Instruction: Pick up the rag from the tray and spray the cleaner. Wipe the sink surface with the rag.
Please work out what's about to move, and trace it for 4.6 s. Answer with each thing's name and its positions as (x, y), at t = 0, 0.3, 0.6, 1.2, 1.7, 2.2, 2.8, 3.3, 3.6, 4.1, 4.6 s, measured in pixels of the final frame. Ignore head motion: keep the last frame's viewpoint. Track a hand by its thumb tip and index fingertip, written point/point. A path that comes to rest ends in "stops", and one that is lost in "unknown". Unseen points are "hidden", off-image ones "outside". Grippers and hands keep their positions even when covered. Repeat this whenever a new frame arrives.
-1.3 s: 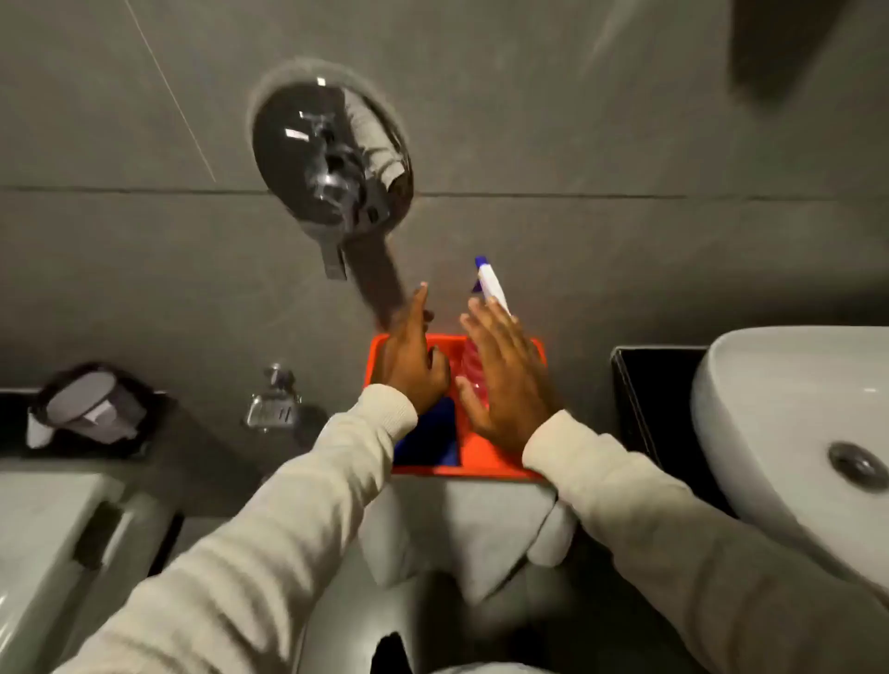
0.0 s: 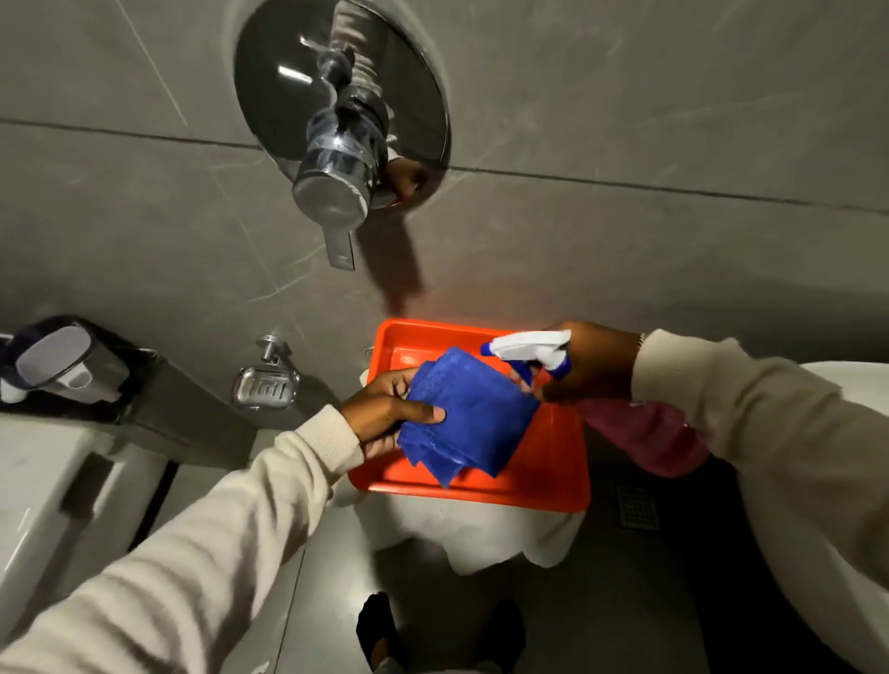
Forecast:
blue rag: (467, 414) (461, 411) (458, 445) (441, 436) (421, 417) (664, 537) outside outside outside outside outside
pink spray bottle: (611, 407) (624, 426) (638, 455) (621, 433) (517, 348) stops
left hand: (443, 423)/(458, 393) (439, 419)/(457, 386) (436, 444)/(455, 406) (419, 440)/(433, 401) (401, 416)/(408, 387) (622, 522)/(644, 485) outside outside outside outside outside
right hand: (546, 393)/(509, 357) (531, 421)/(490, 368) (542, 454)/(539, 402) (553, 400)/(521, 373) (506, 302)/(516, 292) (706, 506)/(617, 459) outside outside outside outside outside

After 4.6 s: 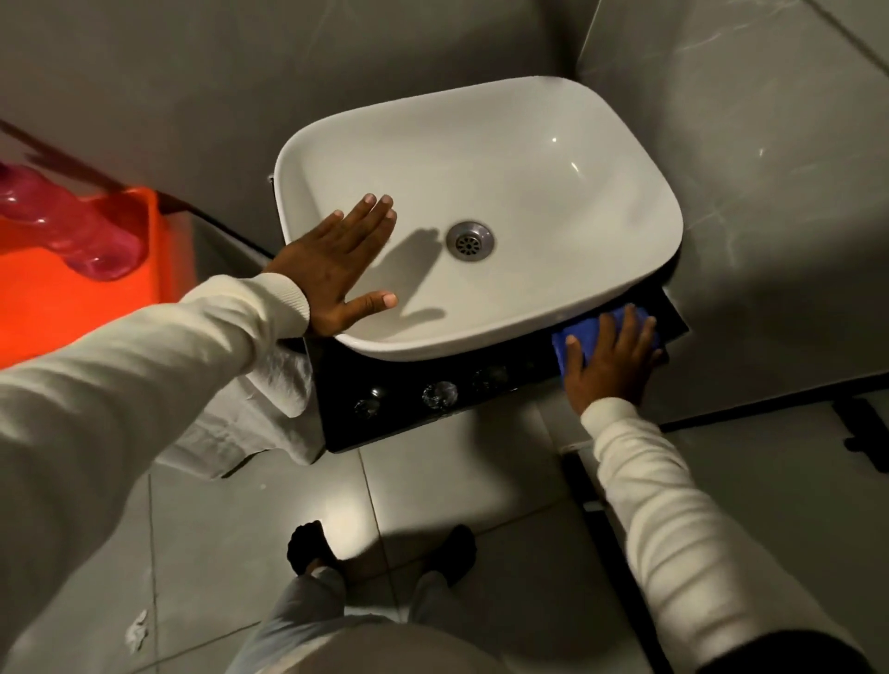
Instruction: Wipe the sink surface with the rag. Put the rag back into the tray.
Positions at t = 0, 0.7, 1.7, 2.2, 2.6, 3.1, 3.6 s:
blue rag: (601, 342) (438, 380) (341, 396) (336, 361) (346, 423) (323, 439) (13, 356)
left hand: (394, 295)/(391, 211) (352, 273)/(389, 196) (348, 276)/(386, 197) (355, 272)/(386, 194) (296, 290)/(257, 241) (296, 457)/(285, 446) (8, 375)/outside
right hand: (572, 342)/(605, 323) (424, 383)/(471, 368) (305, 418)/(327, 374) (297, 376)/(303, 335) (301, 468)/(327, 399) (337, 457)/(369, 433) (62, 384)/(48, 354)

